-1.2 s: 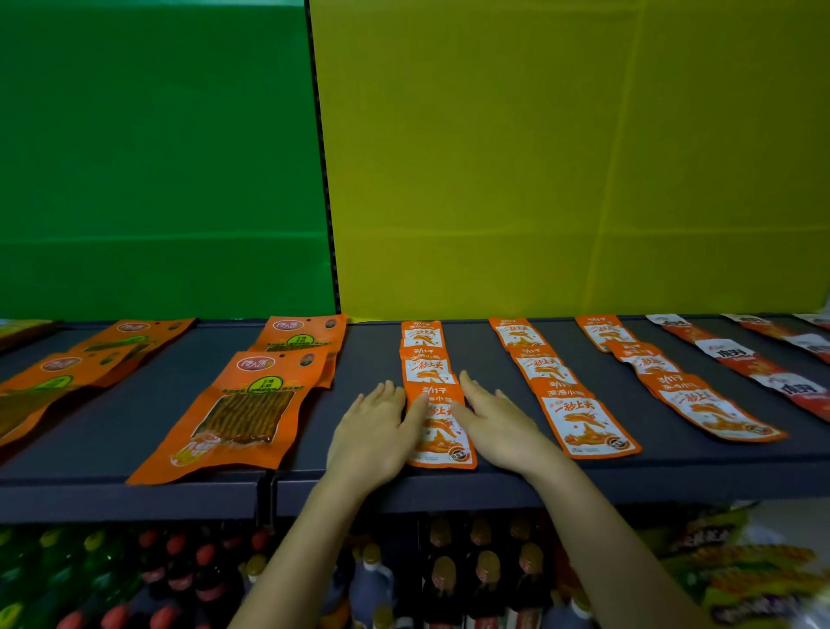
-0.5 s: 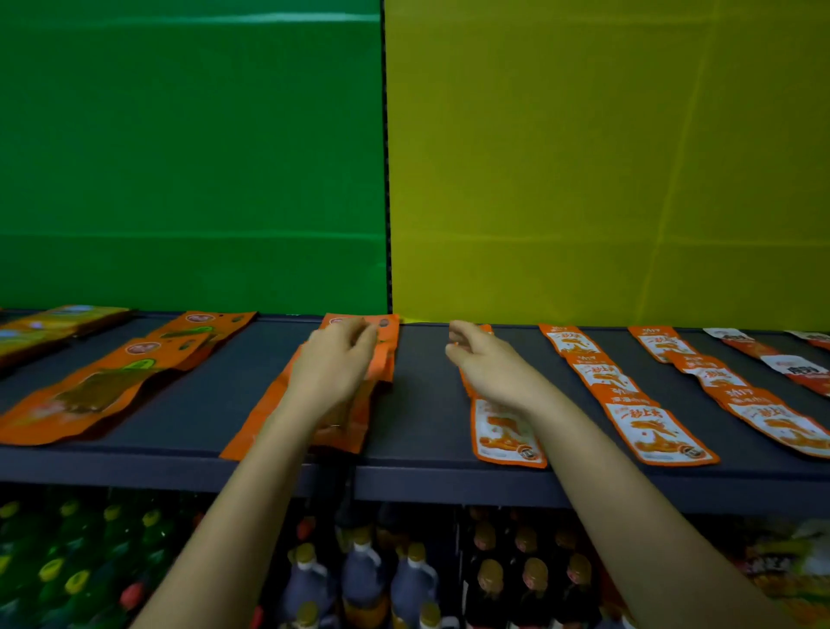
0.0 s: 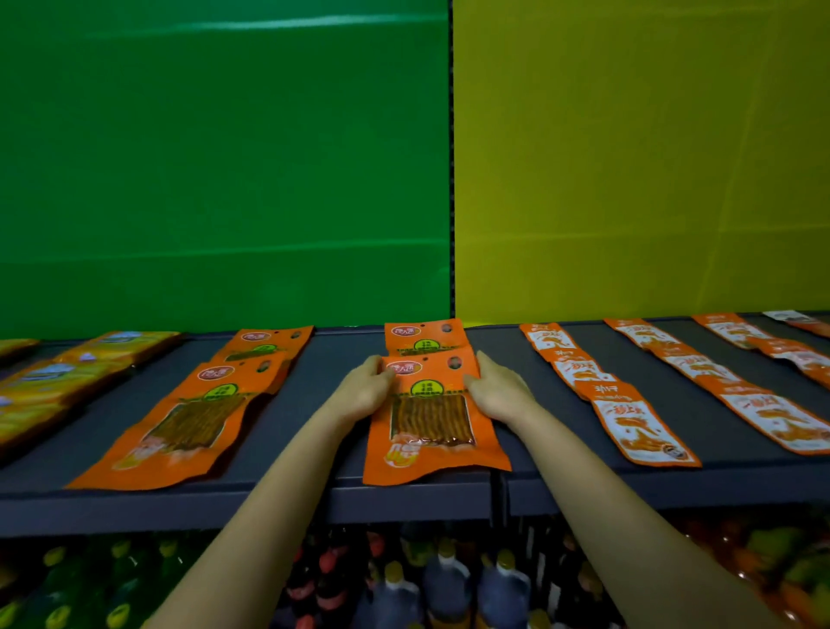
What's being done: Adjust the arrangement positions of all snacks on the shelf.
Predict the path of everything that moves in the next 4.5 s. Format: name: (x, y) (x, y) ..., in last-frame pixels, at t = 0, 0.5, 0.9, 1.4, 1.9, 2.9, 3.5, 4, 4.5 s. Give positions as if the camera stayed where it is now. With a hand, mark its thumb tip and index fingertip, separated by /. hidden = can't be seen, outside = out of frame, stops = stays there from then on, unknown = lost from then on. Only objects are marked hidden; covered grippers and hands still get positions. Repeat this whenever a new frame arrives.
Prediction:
orange spicy strip pouch: (432, 415) (430, 416) (429, 417) (438, 396) stops
orange spicy strip pouch: (192, 421) (192, 421) (192, 421) (192, 421) (208, 419) (218, 420) stops
yellow Cal Cheese wafer pack: (58, 379) (58, 379) (58, 379) (58, 379) (58, 379) (58, 379) (80, 380) (93, 378) (84, 381)
left hand: (395, 367)/(389, 360) (390, 374)/(390, 367) (390, 367)/(384, 357) (249, 331)/(261, 333) (190, 377)/(188, 365) (136, 356)/(153, 349) (24, 370)/(38, 359) (41, 360)/(64, 364) (37, 359)/(60, 350)
right hand: (464, 370)/(464, 367) (459, 369)/(470, 347) (465, 363)/(463, 353) (347, 328)/(347, 316) (250, 376)/(267, 365) (228, 357)/(253, 333) (91, 368)/(133, 365) (105, 350)/(140, 341) (106, 344)/(136, 345)

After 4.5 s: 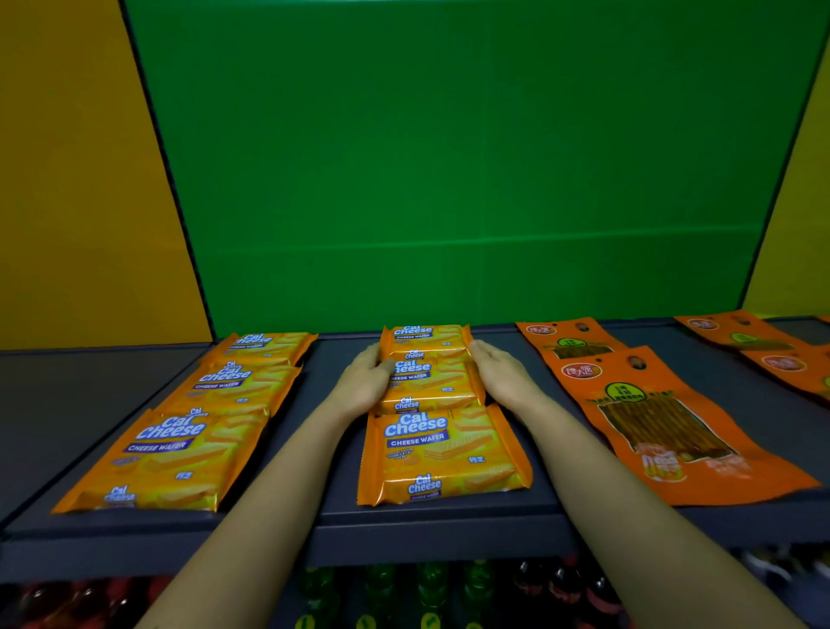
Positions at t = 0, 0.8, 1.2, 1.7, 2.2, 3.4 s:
yellow Cal Cheese wafer pack: (429, 377) (429, 381) (414, 384) stops
yellow Cal Cheese wafer pack: (235, 385) (235, 385) (235, 385) (244, 383) (259, 384) (212, 392)
yellow Cal Cheese wafer pack: (169, 457) (169, 457) (169, 457) (169, 457) (169, 457) (204, 461)
left hand: (393, 353)/(385, 343) (390, 392)/(379, 362) (274, 346)/(286, 338) (198, 364)/(191, 363) (221, 362)/(230, 349) (169, 421)/(178, 389)
right hand: (471, 337)/(466, 338) (474, 370)/(477, 357) (401, 333)/(417, 301) (271, 363)/(311, 357) (280, 360)/(288, 354) (252, 372)/(269, 369)

